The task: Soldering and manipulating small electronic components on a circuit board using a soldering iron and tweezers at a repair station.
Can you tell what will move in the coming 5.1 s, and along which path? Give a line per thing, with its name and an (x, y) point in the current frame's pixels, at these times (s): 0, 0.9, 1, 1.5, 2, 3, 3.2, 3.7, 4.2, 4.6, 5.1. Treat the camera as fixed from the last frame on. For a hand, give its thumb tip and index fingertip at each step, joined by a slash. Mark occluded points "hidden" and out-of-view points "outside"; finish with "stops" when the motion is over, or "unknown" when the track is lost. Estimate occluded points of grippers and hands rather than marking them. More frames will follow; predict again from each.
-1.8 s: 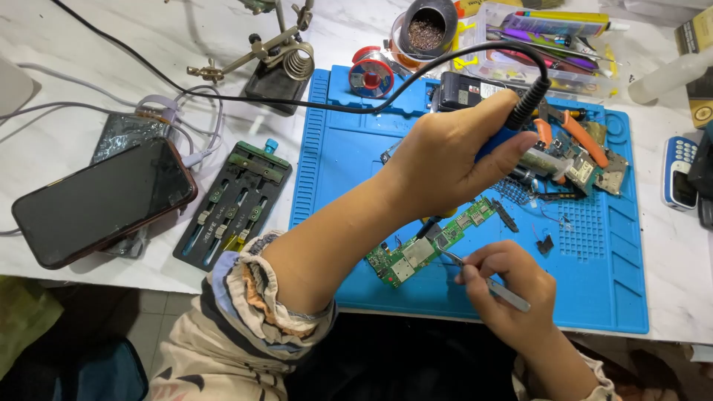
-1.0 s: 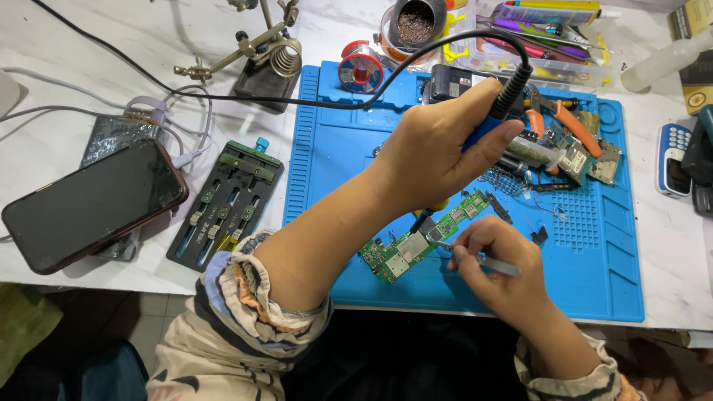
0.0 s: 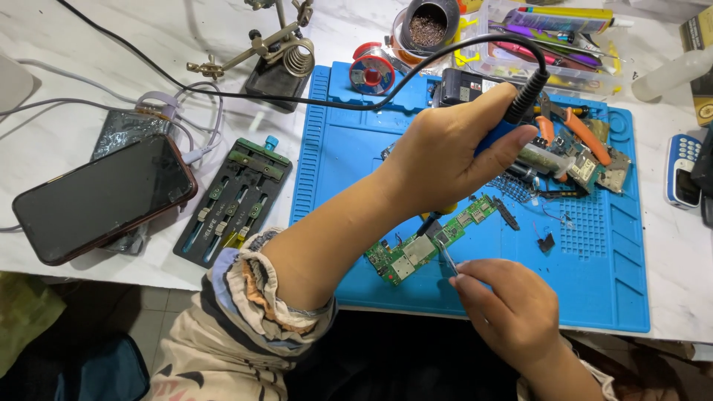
blue and yellow soldering iron: (479, 154) (479, 153) (477, 150) (475, 149) (476, 146) (450, 127) (455, 129) (457, 130) (458, 132) (460, 131) (466, 133)
metal tweezers: (459, 276) (449, 273) (450, 271) (450, 263) (459, 247) (550, 243) (578, 262) (561, 301) (551, 296) (579, 284) (568, 285)
small black plastic component: (546, 243) (546, 243) (546, 243) (546, 243) (546, 243) (546, 243) (546, 243) (546, 243) (544, 249) (567, 242) (550, 235)
left hand: (524, 139)/(498, 130) (526, 135)/(501, 133) (523, 132)/(498, 130) (521, 131)/(494, 129) (520, 131)/(496, 129) (467, 80)/(466, 88) (475, 88)/(471, 97) (477, 93)/(470, 97) (481, 93)/(473, 100) (482, 93)/(472, 103) (478, 90)/(471, 90)
right hand: (454, 282)/(459, 278) (441, 274)/(450, 273) (443, 271)/(450, 269) (445, 256)/(448, 268) (458, 241)/(459, 244) (546, 237)/(544, 243) (571, 254)/(572, 263) (551, 291)/(554, 289) (567, 317)/(552, 303) (604, 292)/(567, 286) (561, 298)/(555, 279)

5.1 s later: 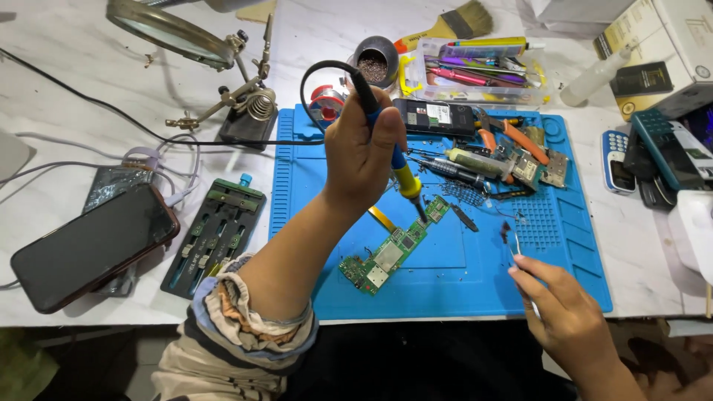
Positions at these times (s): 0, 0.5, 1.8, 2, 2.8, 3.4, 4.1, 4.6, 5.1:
blue and yellow soldering iron: (393, 150) (450, 162) (461, 168) (461, 167) (429, 139) (436, 143) (436, 144) (432, 144) (429, 146)
metal tweezers: (525, 274) (524, 273) (521, 272) (519, 270) (533, 209) (548, 215) (551, 258) (547, 247) (581, 250)
left hand: (392, 117)/(395, 117) (459, 160)/(443, 143) (467, 170)/(454, 150) (464, 166)/(451, 146) (429, 135)/(413, 115) (435, 137)/(421, 118) stops
right hand: (522, 287)/(512, 270) (533, 279)/(515, 270) (512, 286)/(511, 272) (517, 286)/(507, 272) (531, 205)/(523, 208) (527, 206)/(559, 207) (535, 252)/(548, 252) (544, 248)/(547, 241) (566, 242)/(578, 242)

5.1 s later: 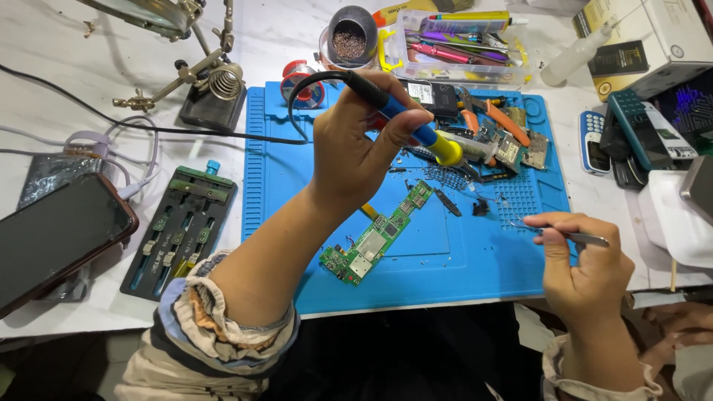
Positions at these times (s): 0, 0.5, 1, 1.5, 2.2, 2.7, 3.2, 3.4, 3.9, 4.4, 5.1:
blue and yellow soldering iron: (416, 128) (407, 139) (365, 152) (359, 144) (350, 132) (349, 128) (341, 132) stops
metal tweezers: (564, 234) (527, 244) (545, 246) (512, 251) (420, 249) (422, 248) (418, 250) stops
left hand: (423, 118)/(406, 103) (408, 108)/(400, 102) (359, 87)/(373, 95) (358, 85)/(369, 97) (344, 75)/(364, 78) (339, 66)/(353, 78) (334, 71)/(347, 108) (333, 69)/(345, 103) (334, 72)/(349, 106) stops
right hand: (549, 226)/(561, 226) (524, 240)/(533, 241) (544, 241)/(552, 239) (507, 248)/(517, 256) (416, 252)/(416, 246) (418, 252)/(422, 247) (413, 253)/(413, 249) stops

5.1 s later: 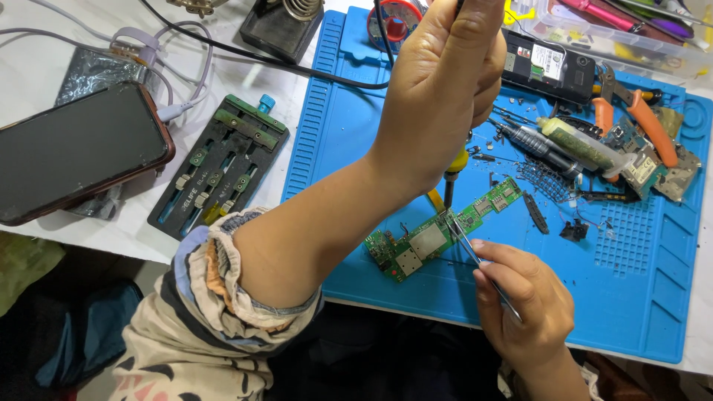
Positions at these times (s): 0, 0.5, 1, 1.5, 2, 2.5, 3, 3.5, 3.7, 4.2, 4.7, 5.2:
left hand: (488, 2)/(472, 64) (488, 2)/(479, 62) outside/(468, 66) (484, 1)/(469, 66) outside/(469, 65) (489, 15)/(480, 65) outside/(463, 73) (479, 10)/(475, 62) (469, 3)/(466, 60) outside/(466, 66) stops

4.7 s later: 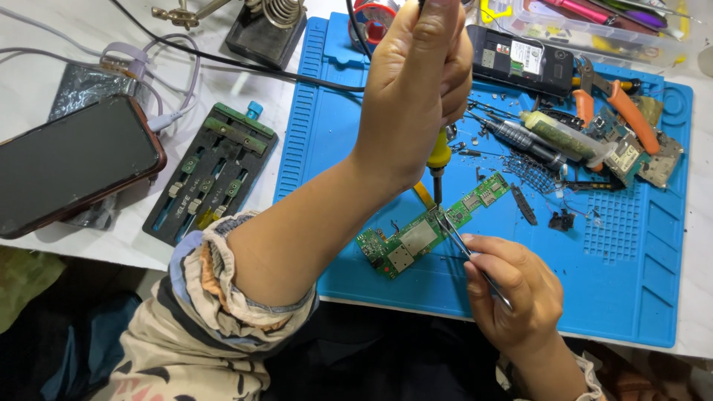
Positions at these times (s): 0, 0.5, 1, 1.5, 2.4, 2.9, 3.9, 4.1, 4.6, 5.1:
blue and yellow soldering iron: (431, 107) (432, 104) (444, 97) (475, 131) (500, 138) (475, 155) (473, 150) (473, 149) (471, 152) (478, 149)
metal tweezers: (475, 262) (474, 262) (482, 268) (538, 275) (512, 297) (507, 301) (501, 299) stops
long green circuit board: (432, 227) (432, 227) (432, 227) (444, 255) (445, 262) stops
left hand: outside/(445, 64) outside/(442, 58) outside/(447, 51) (502, 24)/(481, 92) (532, 38)/(510, 98) (520, 43)/(496, 108) (512, 41)/(494, 99) (507, 47)/(490, 106) (501, 61)/(487, 108) (507, 54)/(493, 111)
right hand: (471, 265)/(474, 260) (469, 265)/(474, 260) (476, 272)/(479, 264) (539, 275)/(530, 269) (508, 299)/(517, 297) (505, 300)/(510, 299) (493, 297)/(504, 298) (498, 291)/(506, 295) stops

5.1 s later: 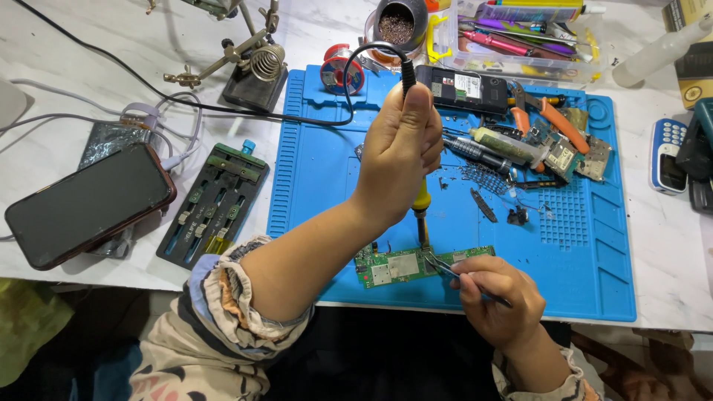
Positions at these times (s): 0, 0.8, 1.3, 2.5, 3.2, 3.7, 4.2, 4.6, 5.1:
blue and yellow soldering iron: (417, 158) (420, 158) (420, 157) (423, 158) (439, 164) (435, 166) stops

